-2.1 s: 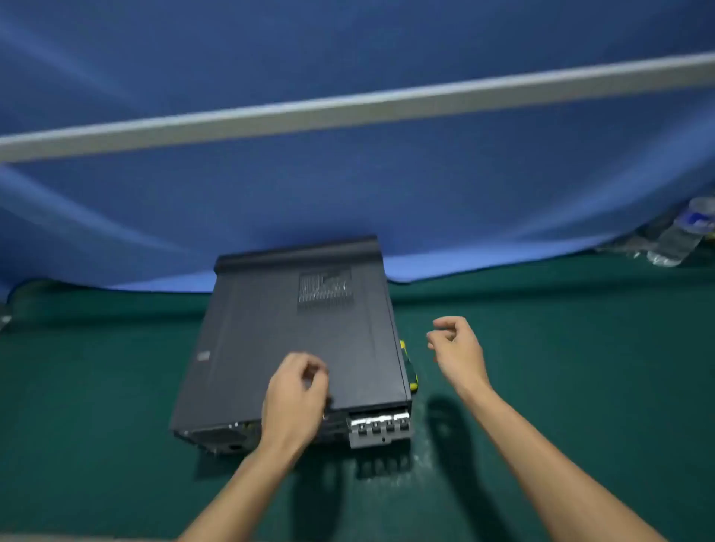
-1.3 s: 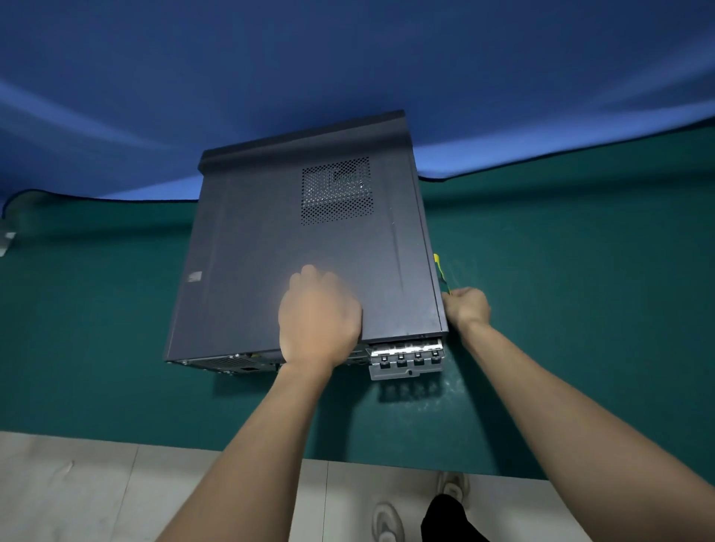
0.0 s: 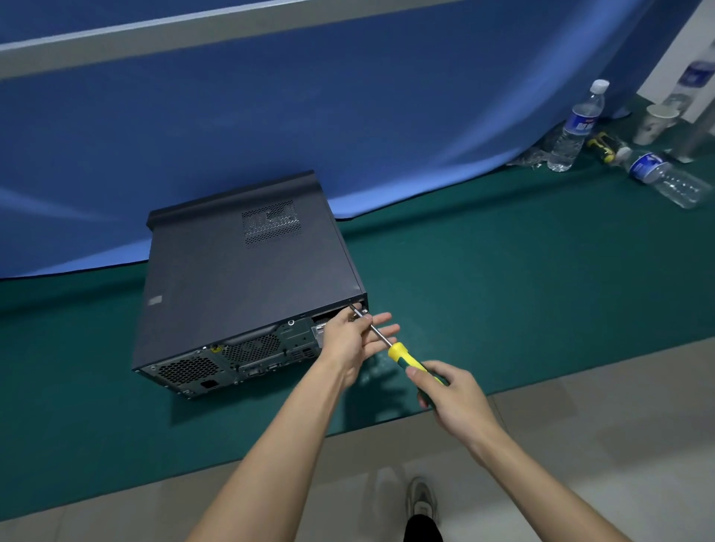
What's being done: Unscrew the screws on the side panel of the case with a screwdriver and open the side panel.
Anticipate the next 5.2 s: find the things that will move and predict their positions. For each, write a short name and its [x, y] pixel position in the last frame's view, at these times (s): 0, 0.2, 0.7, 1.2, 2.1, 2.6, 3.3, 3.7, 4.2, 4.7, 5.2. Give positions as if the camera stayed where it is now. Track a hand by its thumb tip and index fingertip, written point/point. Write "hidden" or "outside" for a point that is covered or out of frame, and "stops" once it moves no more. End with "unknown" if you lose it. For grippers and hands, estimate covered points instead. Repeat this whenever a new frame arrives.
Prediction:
yellow and green screwdriver: [400, 354] [400, 354] [396, 352] [394, 354] [394, 362] [386, 367] [377, 361] stops
right hand: [408, 363]/[404, 377] [407, 364]/[402, 377] [402, 364]/[397, 379] [401, 365]/[395, 382] [401, 364]/[382, 383] [388, 370]/[375, 393] [376, 351]/[368, 375] [358, 354]/[367, 375] [367, 355]/[359, 376] [376, 355]/[367, 371] [362, 366]/[376, 377]

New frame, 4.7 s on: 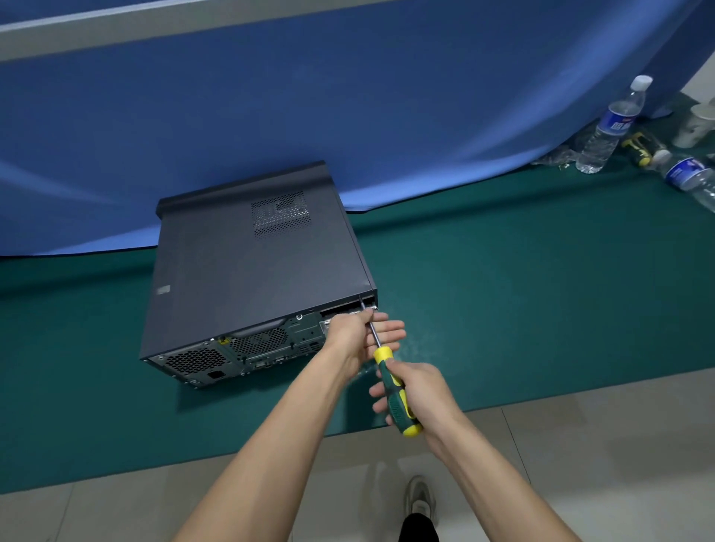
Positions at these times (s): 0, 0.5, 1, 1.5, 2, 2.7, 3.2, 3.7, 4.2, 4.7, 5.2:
yellow and green screwdriver: [389, 367] [386, 367] [384, 367] [387, 370] [390, 367] [401, 360] [427, 347] [423, 271] [409, 237] [376, 229] [371, 234]
small metal screw: [361, 301] [360, 300] [360, 302] [360, 301] [361, 302] hidden hidden [397, 286] [385, 255] [376, 243] [367, 230]
left hand: [371, 310]/[387, 321] [376, 313]/[380, 323] [370, 314]/[374, 322] [373, 317]/[381, 320] [374, 311]/[383, 312] [371, 297]/[375, 300] [362, 299]/[372, 299] [391, 282]/[385, 289] [350, 236]/[347, 248] [320, 240]/[317, 244] [322, 240]/[319, 244]
right hand: [383, 361]/[373, 377] [367, 372]/[381, 384] [370, 363]/[376, 382] [386, 366]/[371, 388] [381, 368]/[381, 383] [389, 370]/[410, 375] [430, 358]/[438, 363] [397, 285]/[401, 289] [388, 253]/[388, 257] [372, 239]/[375, 246] [366, 244]/[368, 248]

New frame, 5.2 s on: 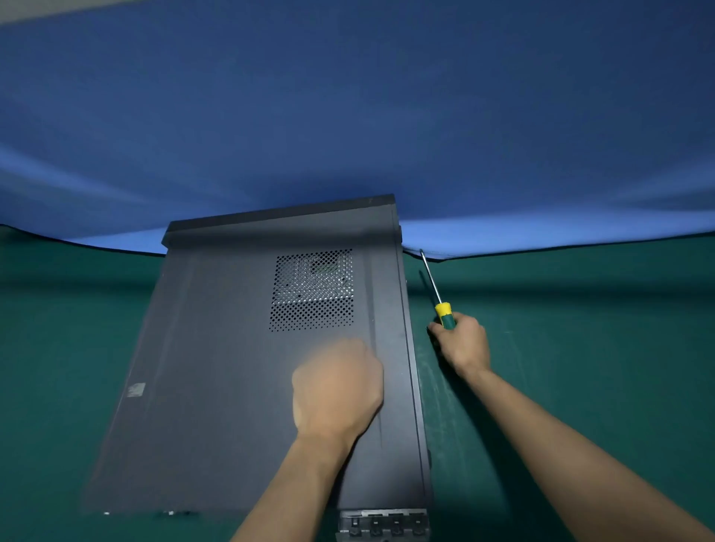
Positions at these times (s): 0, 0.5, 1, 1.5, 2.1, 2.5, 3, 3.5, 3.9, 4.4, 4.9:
yellow and green screwdriver: [444, 310] [485, 413] outside outside outside outside outside outside outside outside outside
small metal screw: [440, 408] [426, 388] hidden hidden hidden hidden hidden hidden hidden hidden hidden
small metal screw: hidden hidden hidden [163, 522] [163, 522] [163, 522] [163, 522] [160, 525] [149, 539] outside [156, 533]
left hand: [364, 358]/[356, 379] [347, 381]/[358, 405] outside outside outside/[186, 506] outside/[183, 507] outside/[183, 526] outside outside outside outside
right hand: [434, 323]/[436, 330] [455, 416]/[448, 444] outside outside outside outside outside outside outside outside outside

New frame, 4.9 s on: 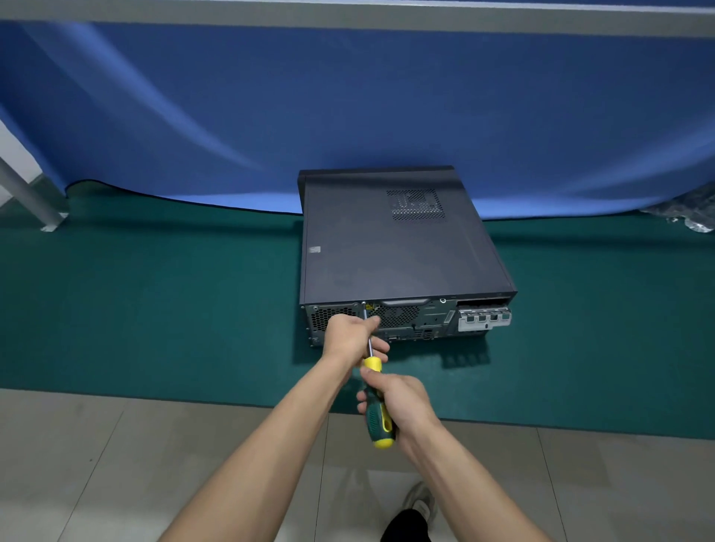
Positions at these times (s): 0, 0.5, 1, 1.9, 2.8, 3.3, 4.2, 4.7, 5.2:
yellow and green screwdriver: [373, 374] [374, 374] [372, 377] [383, 374] [430, 346] [486, 268] [532, 244] [488, 248] [494, 250]
small metal screw: [364, 304] [363, 305] [363, 305] hidden hidden [451, 273] [509, 247] [475, 254] [472, 253]
left hand: [374, 320]/[378, 333] [375, 321]/[378, 336] [369, 322]/[383, 335] [368, 309]/[377, 312] [365, 307]/[372, 310] [448, 268]/[443, 275] [462, 226]/[460, 228] [460, 228]/[461, 225] [458, 233]/[460, 226]
right hand: [359, 370]/[361, 385] [354, 368]/[363, 387] [364, 368]/[349, 391] [371, 365]/[374, 387] [419, 355]/[422, 364] [450, 271]/[451, 281] [509, 249]/[513, 253] [478, 252]/[482, 260] [486, 252]/[485, 263]

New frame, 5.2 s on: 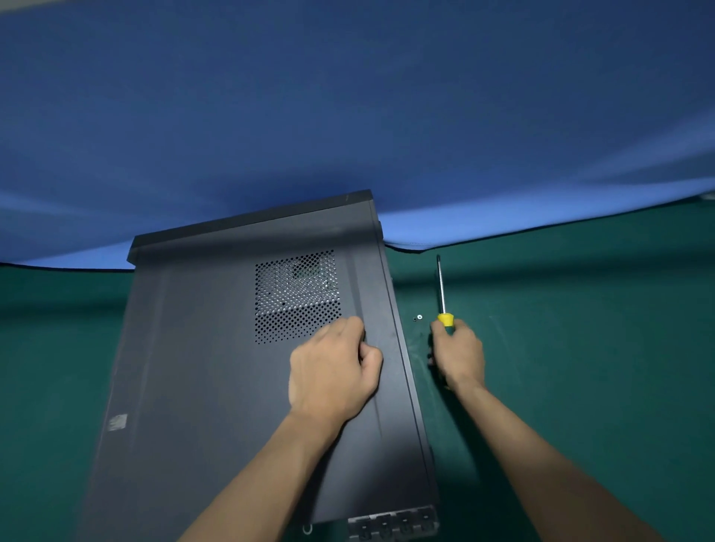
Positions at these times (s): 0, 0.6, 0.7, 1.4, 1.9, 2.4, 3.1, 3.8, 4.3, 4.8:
yellow and green screwdriver: [446, 321] [428, 379] stops
dark gray case side panel: [263, 367] [263, 367] [263, 367] [263, 367] [263, 367] [263, 367] [259, 377] [245, 437] [298, 472] [510, 441]
left hand: [358, 348]/[351, 353] [360, 339]/[350, 352] [359, 339]/[346, 365] [192, 511]/outside [203, 487]/outside [198, 493]/outside [201, 500]/[226, 534] outside outside [430, 505]/[448, 516]
right hand: [435, 322]/[434, 339] [442, 374]/[451, 400] [443, 396]/[463, 435] [254, 532]/outside [237, 515]/[240, 541] [232, 525]/outside [238, 521]/outside outside outside [449, 469]/[425, 403]

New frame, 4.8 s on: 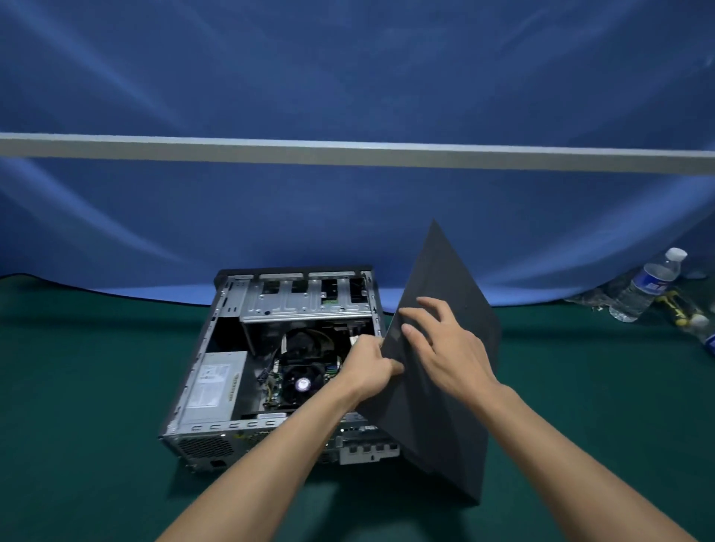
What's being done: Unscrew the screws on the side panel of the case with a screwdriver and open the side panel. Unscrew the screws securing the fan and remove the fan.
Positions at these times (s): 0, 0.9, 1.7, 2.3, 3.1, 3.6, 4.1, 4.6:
yellow and green screwdriver: hidden [396, 385] [396, 385] [396, 385] [390, 328] [352, 334] [356, 342] [359, 346]
dark gray case side panel: [438, 363] [483, 377] [509, 409] stops
left hand: [398, 366]/[406, 366] [378, 333]/[386, 352] [389, 350]/[392, 362] [387, 348]/[390, 362] [393, 338]/[390, 318] [311, 344]/[311, 352] [319, 353]/[315, 371] [313, 352]/[314, 373]
right hand: [406, 325]/[398, 312] [409, 349]/[431, 360] [410, 401]/[415, 402] [389, 394]/[404, 400] [402, 321]/[410, 321] [348, 301]/[360, 307] [352, 311]/[360, 316] [358, 313]/[363, 318]

